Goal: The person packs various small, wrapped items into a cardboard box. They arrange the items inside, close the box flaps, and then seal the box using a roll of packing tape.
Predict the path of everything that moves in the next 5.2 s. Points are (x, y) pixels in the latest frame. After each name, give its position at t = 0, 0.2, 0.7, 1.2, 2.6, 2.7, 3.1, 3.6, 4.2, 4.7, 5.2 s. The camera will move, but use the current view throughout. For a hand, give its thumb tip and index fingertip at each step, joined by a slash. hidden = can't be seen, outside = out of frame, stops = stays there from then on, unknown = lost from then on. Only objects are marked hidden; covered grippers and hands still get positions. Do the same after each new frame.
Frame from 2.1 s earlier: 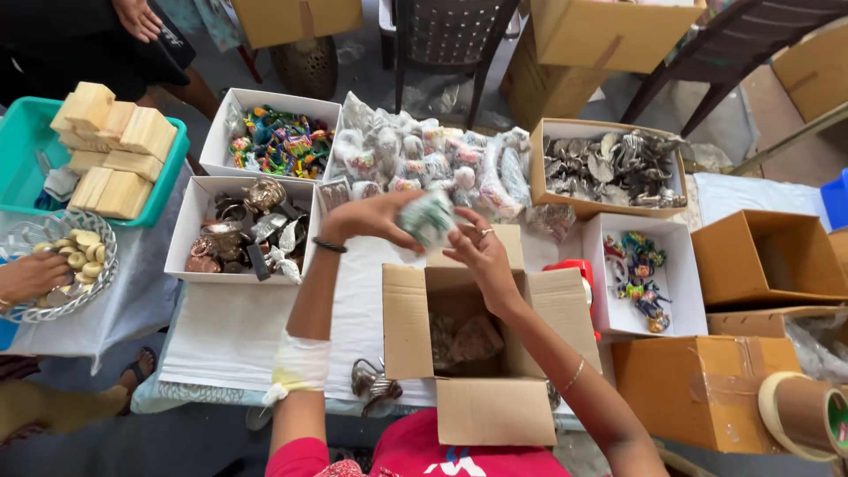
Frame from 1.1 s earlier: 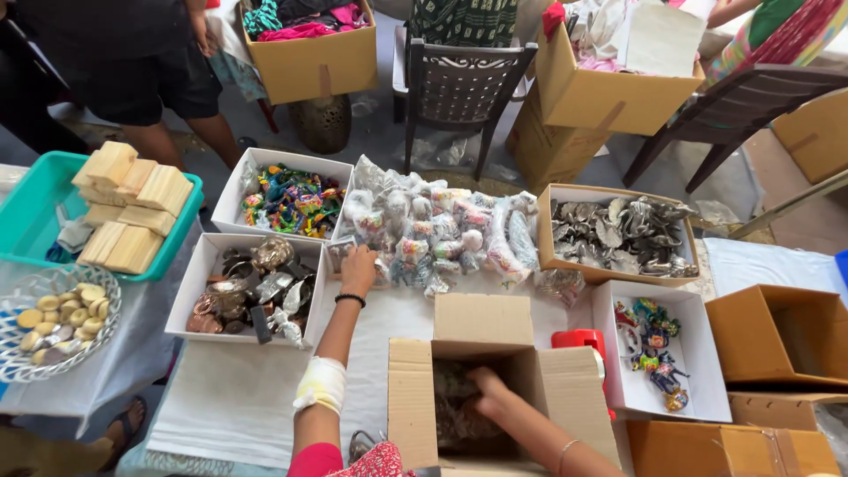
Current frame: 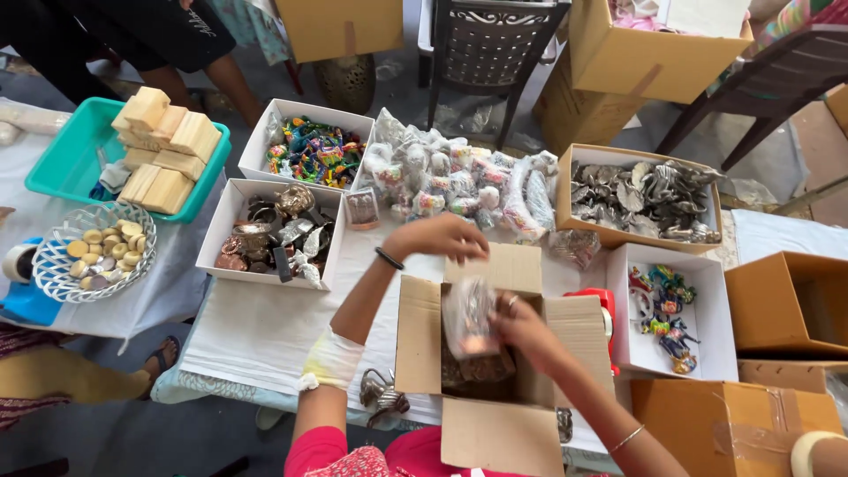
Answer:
copper-based ornament in plastic bag: (469, 318) (476, 338) (481, 361) (481, 361) (481, 361) (481, 361) (481, 361) (476, 387) (435, 242) (352, 278) (359, 285)
flat copper-edged ornament in plastic bag: (360, 208) (364, 210) (371, 214) (450, 201) (472, 354) (468, 339) (363, 301) (350, 259) (377, 256) stops
left hand: (480, 267)/(479, 263) (396, 175)/(393, 167) (370, 215)/(365, 210) (440, 185)/(436, 189) (475, 335)/(475, 333) (467, 315)/(478, 317) (350, 280)/(363, 276) (339, 265)/(342, 264) (398, 197)/(422, 194) (356, 262)/(336, 258) (367, 267)/(358, 271)
right hand: (490, 315)/(481, 299) (494, 340)/(483, 323) (496, 278)/(477, 275) (484, 190)/(482, 182) (493, 331)/(487, 323) (470, 315)/(453, 305) (457, 334)/(460, 333) (468, 373)/(455, 366) (449, 244)/(462, 226) (496, 253)/(495, 247) (447, 340)/(442, 333)

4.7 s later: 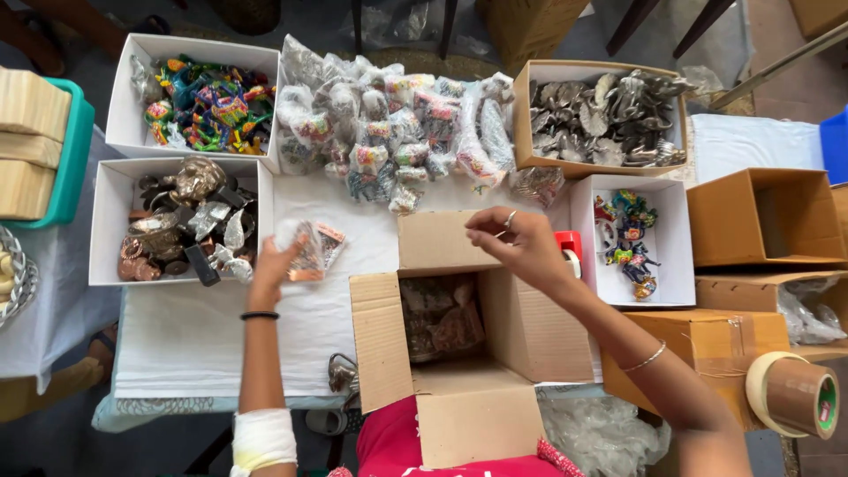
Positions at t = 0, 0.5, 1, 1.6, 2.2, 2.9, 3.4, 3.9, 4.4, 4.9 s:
green figurine in bubble wrap: hidden hidden (428, 304) (303, 168) stops
multicoloured figurine in bubble wrap: (309, 126) (309, 126) (309, 126) (309, 126) (309, 126) (360, 123) (445, 303) (456, 316) (456, 308) (456, 308)
long bubble-wrapped figurine bundle: (482, 134) (482, 134) (482, 134) (482, 134) (482, 134) (482, 134) (482, 134) (483, 115) (525, 95) (623, 238)
left hand: (304, 239)/(279, 235) (318, 241)/(309, 244) (280, 206)/(299, 180) (314, 179)/(303, 162) (313, 142)/(296, 104) (361, 136)/(347, 116) (435, 297)/(446, 283) (422, 330)/(438, 317) (478, 263)/(485, 264) (421, 218)/(439, 204)
right hand: (473, 236)/(470, 226) (421, 304)/(415, 296) (444, 305)/(424, 277) (384, 155)/(384, 140) (368, 146)/(366, 135) (467, 330)/(465, 325) (482, 311)/(468, 305) (463, 162)/(487, 134) (520, 174)/(536, 148) (573, 356)/(601, 307)

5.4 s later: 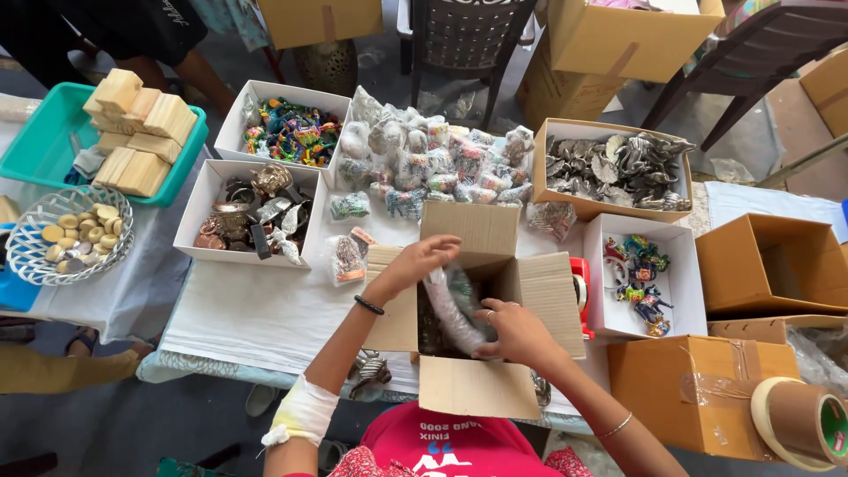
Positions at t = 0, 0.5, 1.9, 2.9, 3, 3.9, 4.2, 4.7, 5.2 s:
long bubble-wrapped figurine bundle: (454, 310) (444, 317) (422, 293) stops
pink figurine in plastic wrap: (518, 143) (518, 143) (493, 138) (531, 120) (536, 121) (487, 255) (488, 284) hidden hidden
patterned figurine in plastic wrap: hidden hidden (410, 167) (439, 186) (440, 182) (437, 285) (433, 267) (448, 291) (455, 316)
left hand: (452, 254)/(458, 243) (452, 244)/(458, 247) (425, 168)/(434, 155) (440, 180)/(439, 165) (443, 172)/(442, 153) (451, 294)/(460, 277) (456, 273)/(468, 243) (483, 275)/(481, 257) (456, 157)/(463, 158)
right hand: (478, 355)/(476, 314) (465, 335)/(463, 330) (494, 159)/(504, 146) (538, 148)/(541, 132) (549, 154)/(551, 134) (505, 284)/(510, 270) (503, 312)/(519, 300) (506, 268)/(521, 254) (547, 220)/(548, 211)

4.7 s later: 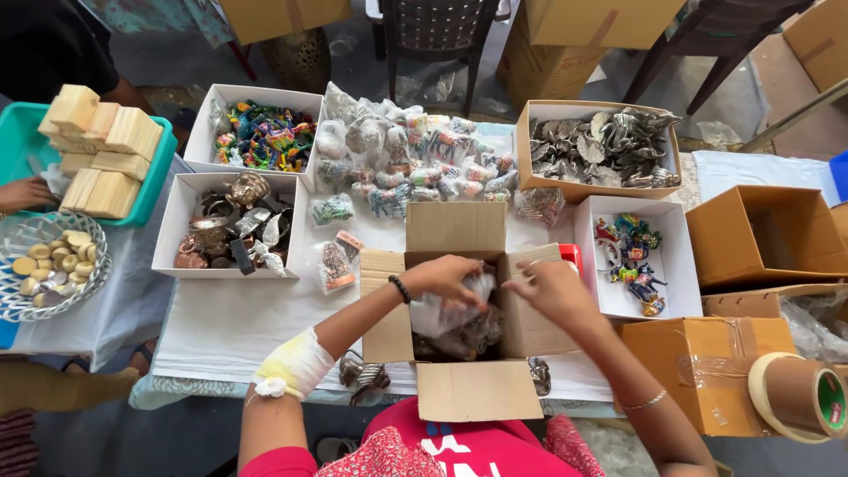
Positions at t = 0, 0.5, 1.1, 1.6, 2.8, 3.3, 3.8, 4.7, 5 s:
patterned figurine in plastic wrap: (448, 302) (458, 327) (458, 327) (458, 327) hidden hidden hidden hidden hidden
round brown ornament in clear plastic: (539, 204) (539, 204) (527, 206) (568, 184) hidden hidden hidden hidden hidden
large grey ornament in bubble wrap: (366, 136) (366, 136) (366, 136) (366, 136) (366, 136) (366, 136) (368, 112) (446, 280) (447, 285)
left hand: (484, 296)/(478, 273) (441, 170)/(447, 168) (454, 215)/(458, 184) (363, 224)/(362, 216) (368, 172)/(366, 147) (397, 161)/(385, 114) (390, 130)/(355, 97) (441, 261)/(430, 254) (438, 275)/(438, 253)
right hand: (507, 286)/(521, 267) (543, 221)/(543, 210) (521, 207)/(517, 200) (559, 192)/(584, 176) (455, 331)/(441, 318) unknown

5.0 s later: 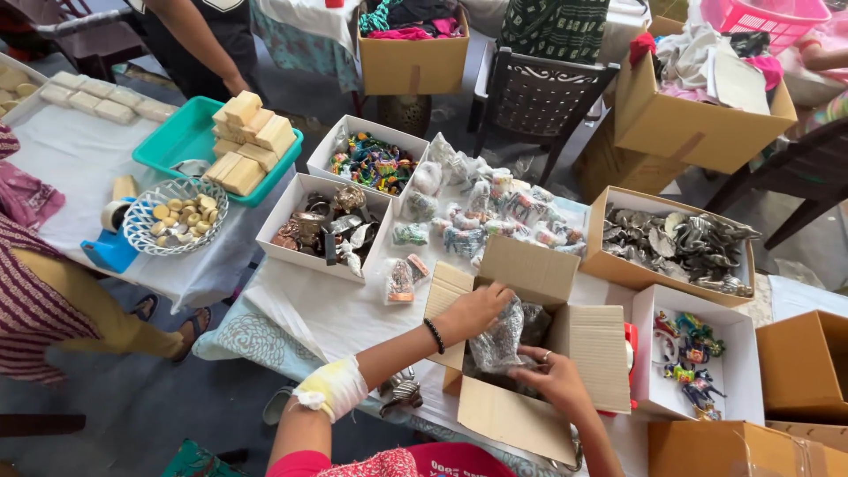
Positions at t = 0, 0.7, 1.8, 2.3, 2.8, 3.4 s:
large grey ornament in bubble wrap: (498, 334) (506, 345) (508, 302) stops
round white bubble-wrapped item: (427, 178) (427, 178) (427, 178) (447, 170) (435, 184) (473, 170)
left hand: (496, 320)/(500, 300) (498, 323)/(502, 319) (475, 184)/(471, 168) (448, 181)/(443, 153) (433, 190)/(433, 178) (464, 157)/(459, 171)
right hand: (519, 367)/(520, 353) (551, 362)/(533, 354) (543, 377)/(539, 372) unknown

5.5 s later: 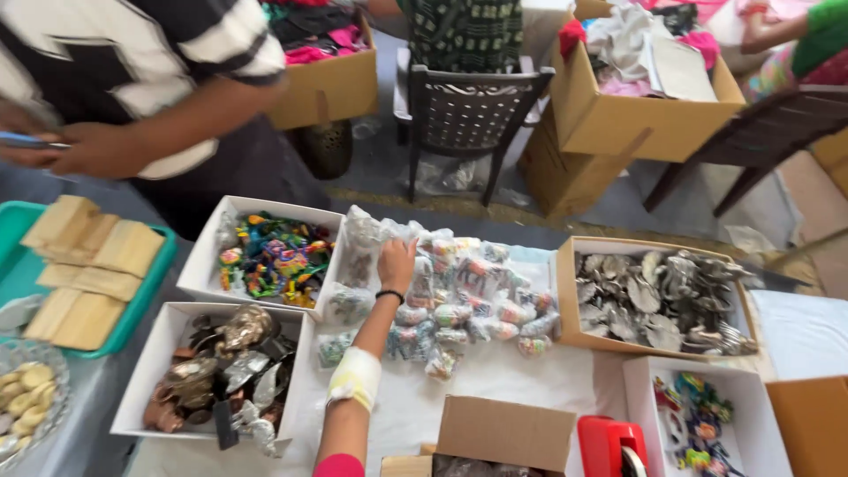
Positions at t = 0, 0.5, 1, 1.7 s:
small white wrapped item: (396, 233) (402, 234) (448, 297) outside
left hand: (414, 245)/(404, 245) (409, 237)/(411, 232) (431, 302)/(442, 296) outside

